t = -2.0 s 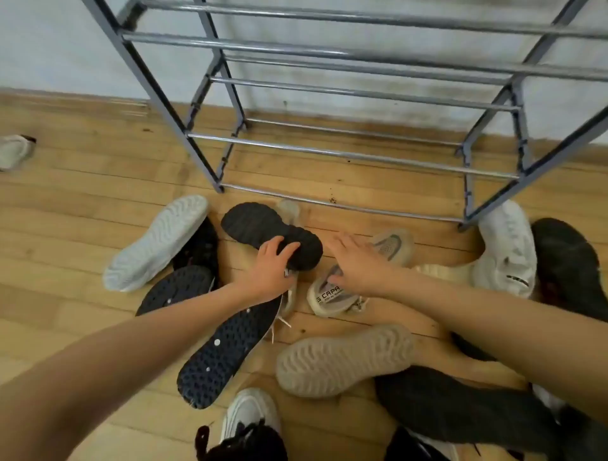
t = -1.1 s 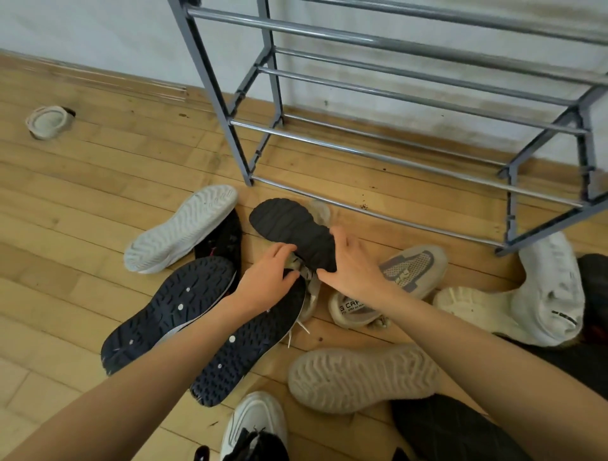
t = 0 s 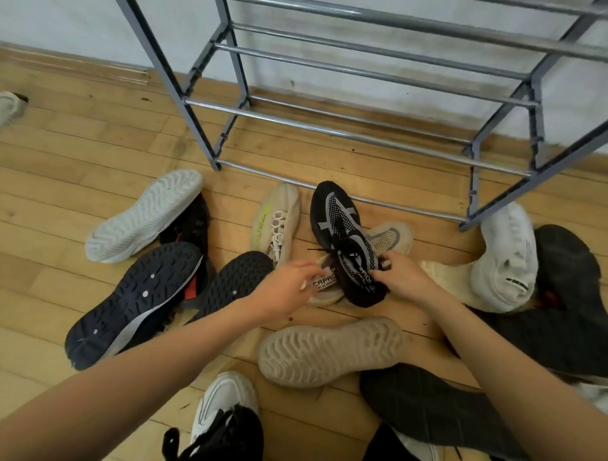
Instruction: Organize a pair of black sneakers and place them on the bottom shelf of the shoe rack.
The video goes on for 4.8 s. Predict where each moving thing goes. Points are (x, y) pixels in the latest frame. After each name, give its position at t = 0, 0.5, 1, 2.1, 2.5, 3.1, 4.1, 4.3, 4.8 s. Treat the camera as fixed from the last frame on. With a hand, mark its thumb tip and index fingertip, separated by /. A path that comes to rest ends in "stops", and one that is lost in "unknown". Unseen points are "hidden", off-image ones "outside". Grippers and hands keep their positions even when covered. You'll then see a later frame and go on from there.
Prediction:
black sneaker with grey pattern: (348, 244) (329, 253) (324, 255) (336, 256) stops
white knit sneaker with green heel stripe: (231, 290) (224, 315) (235, 273) (244, 245) (280, 235) (277, 243) (280, 242) (285, 245) (287, 242)
white sneaker with black heel label: (144, 216) (144, 216) (144, 216) (144, 216) (144, 216) (142, 216) (209, 205) (233, 205) (272, 214)
left hand: (317, 282)/(328, 266) (262, 312)/(239, 254) (266, 269)/(241, 214) (223, 232)/(229, 235) (258, 224)/(269, 214) (192, 217)/(184, 195) (219, 199)/(214, 202) (234, 197)/(241, 201) (259, 196)/(268, 196)
right hand: (366, 269)/(373, 262) (343, 289)/(343, 277) (342, 262)/(350, 243) (267, 266)/(283, 232) (299, 271)/(297, 236) (285, 246)/(292, 235) (282, 242)/(290, 222) (288, 229)/(289, 222) (290, 238)/(296, 223)

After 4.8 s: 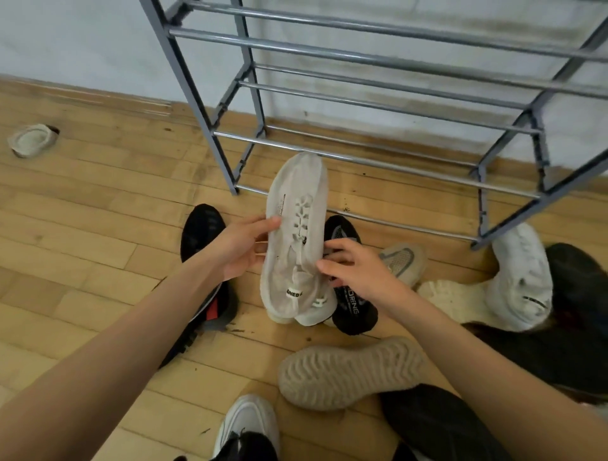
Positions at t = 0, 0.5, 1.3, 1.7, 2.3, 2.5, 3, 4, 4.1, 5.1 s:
white knit sneaker with green heel stripe: (319, 306) (319, 306) (319, 306) (319, 306) (319, 306) (319, 306) (319, 306) (319, 306) (319, 306) (299, 253)
white sneaker with black heel label: (295, 236) (334, 251) (465, 292) (450, 291) (448, 277) (433, 269) (329, 200) (275, 156) stops
white sneaker with black heel label: (522, 278) (522, 278) (522, 278) (515, 273) (523, 310) (497, 312) (393, 208) (316, 160) stops
left hand: (284, 220)/(291, 220) (328, 217)/(330, 225) (444, 294)/(441, 276) (435, 326)/(414, 263) (430, 308)/(421, 271) (420, 295)/(415, 267) (317, 214)/(313, 199) (255, 173)/(255, 157) (255, 173)/(254, 157) (288, 271)/(277, 261)
right hand: (314, 259)/(317, 245) (343, 258)/(357, 258) (506, 292)/(507, 291) (496, 275)/(544, 274) (525, 329)/(542, 306) (505, 332)/(516, 300) (384, 222)/(405, 196) (293, 176)/(314, 181) (294, 177)/(315, 180) (300, 265)/(316, 253)

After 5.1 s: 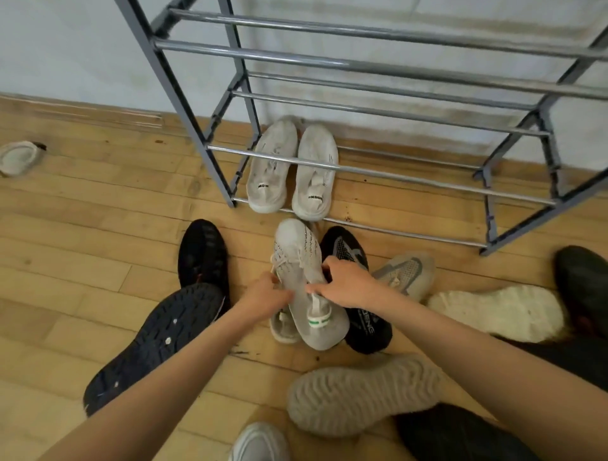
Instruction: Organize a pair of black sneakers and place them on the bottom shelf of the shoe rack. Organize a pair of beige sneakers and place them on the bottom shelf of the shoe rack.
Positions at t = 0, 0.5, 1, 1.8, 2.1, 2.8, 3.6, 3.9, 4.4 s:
white knit sneaker with green heel stripe: (309, 283) (315, 292) (391, 277) (458, 301) (459, 302) (468, 308) stops
beige sneaker with lime streak: (365, 395) (365, 395) (365, 395) (370, 386) (366, 385) (398, 336) (384, 276) stops
beige sneaker with lime streak: (283, 321) (283, 321) (283, 321) (283, 321) (283, 321) (283, 321) (283, 321) (298, 287) (307, 291)
left hand: (292, 289)/(280, 277) (313, 330)/(311, 306) (371, 306)/(368, 283) (394, 413)/(391, 367) (374, 421)/(384, 354) (406, 314)/(407, 297) (291, 311)/(261, 291) (299, 325)/(290, 320) (323, 329)/(311, 314)
right hand: (305, 282)/(321, 268) (336, 288)/(335, 299) (400, 286)/(392, 288) (477, 308)/(466, 316) (440, 353)/(442, 319) (450, 350)/(436, 313) (402, 277)/(398, 271) (397, 290)/(399, 280) (409, 296)/(402, 277)

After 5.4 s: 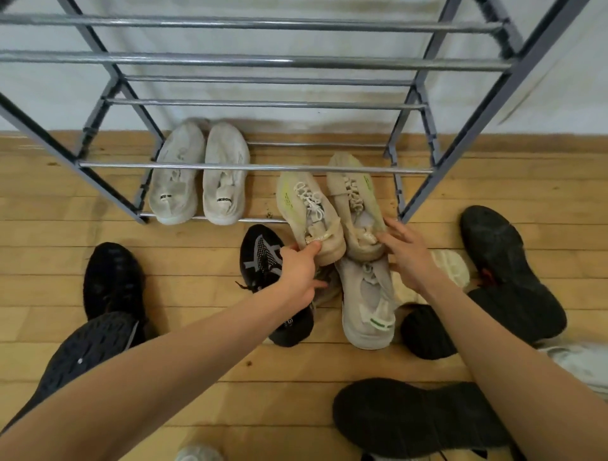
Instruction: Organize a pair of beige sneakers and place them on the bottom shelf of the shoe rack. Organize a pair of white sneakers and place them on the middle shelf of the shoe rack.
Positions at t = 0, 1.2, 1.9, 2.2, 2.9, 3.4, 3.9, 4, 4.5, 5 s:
white knit sneaker with green heel stripe: (367, 297) (367, 297) (367, 297) (354, 306) (404, 288) (428, 320) (519, 333) stops
beige sneaker with lime streak: (356, 206) (364, 176) stops
beige sneaker with lime streak: (310, 217) (320, 175) stops
white knit sneaker with green heel stripe: (579, 366) (579, 366) (579, 366) (579, 366) (579, 366) (579, 366) (560, 369) (557, 368) (554, 358) (560, 357)
left hand: (319, 242)/(305, 243) (319, 204)/(307, 201) (313, 216)/(298, 206) (354, 274)/(337, 243) (366, 306)/(352, 276) (384, 331)/(376, 305) (450, 337)/(440, 308) stops
right hand: (374, 231)/(378, 216) (383, 198)/(384, 189) (376, 199)/(391, 181) (384, 254)/(402, 241) (410, 273)/(410, 252) (453, 293)/(457, 282) (558, 362)/(573, 377) (558, 372)/(558, 377) (557, 371)/(576, 376) (549, 388)/(559, 390)

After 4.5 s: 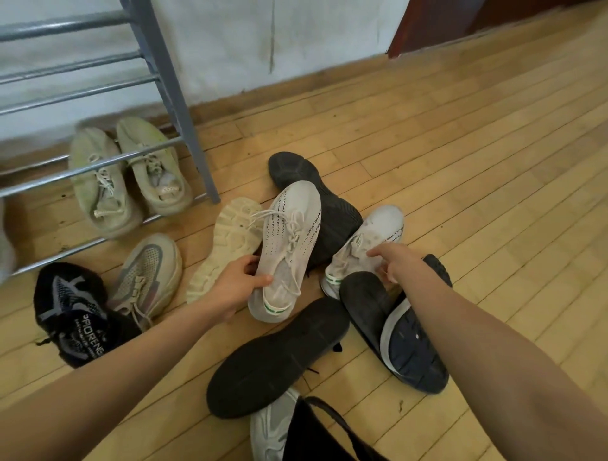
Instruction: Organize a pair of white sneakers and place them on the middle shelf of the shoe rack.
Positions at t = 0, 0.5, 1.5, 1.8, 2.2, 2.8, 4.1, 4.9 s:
white knit sneaker with green heel stripe: (286, 251) (286, 250) (221, 266) (224, 266) (204, 257) (60, 224) outside outside
white knit sneaker with green heel stripe: (365, 249) (366, 247) (265, 234) (266, 241) (259, 238) (141, 200) outside outside
left hand: (274, 278)/(263, 258) (272, 278)/(264, 257) (219, 289)/(208, 273) (229, 317)/(205, 277) (203, 325)/(176, 278) (83, 313)/(28, 271) outside outside
right hand: (366, 258)/(384, 254) (368, 273)/(372, 270) (276, 226)/(291, 226) (281, 282)/(291, 233) (280, 286)/(287, 247) (195, 259)/(201, 206) outside outside

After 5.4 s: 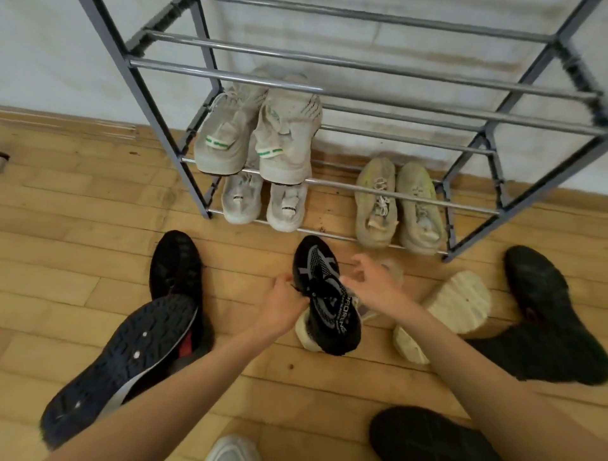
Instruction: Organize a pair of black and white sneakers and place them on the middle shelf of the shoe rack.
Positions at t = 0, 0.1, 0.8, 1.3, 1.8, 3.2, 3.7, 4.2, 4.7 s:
black sneaker with grey pattern: (326, 296) (327, 295) (395, 325) (372, 325) (305, 322) (331, 311) stops
black sneaker with green stripes and navy sole: (121, 369) (121, 369) (121, 369) (121, 369) (119, 375) (247, 314) (260, 318) (278, 316) (277, 307)
left hand: (309, 293)/(295, 272) (317, 302)/(301, 291) (371, 358)/(369, 315) (357, 366)/(350, 322) (195, 350)/(174, 305) (242, 303)/(236, 276) (252, 334)/(231, 302) (270, 332)/(263, 302) (345, 345)/(343, 319)
right hand: (337, 273)/(346, 255) (343, 289)/(351, 281) (405, 360)/(399, 347) (388, 356)/(384, 335) (316, 332)/(313, 324) (349, 318)/(344, 314) (341, 342)/(346, 322) (373, 344)/(375, 336) (358, 357)/(359, 338)

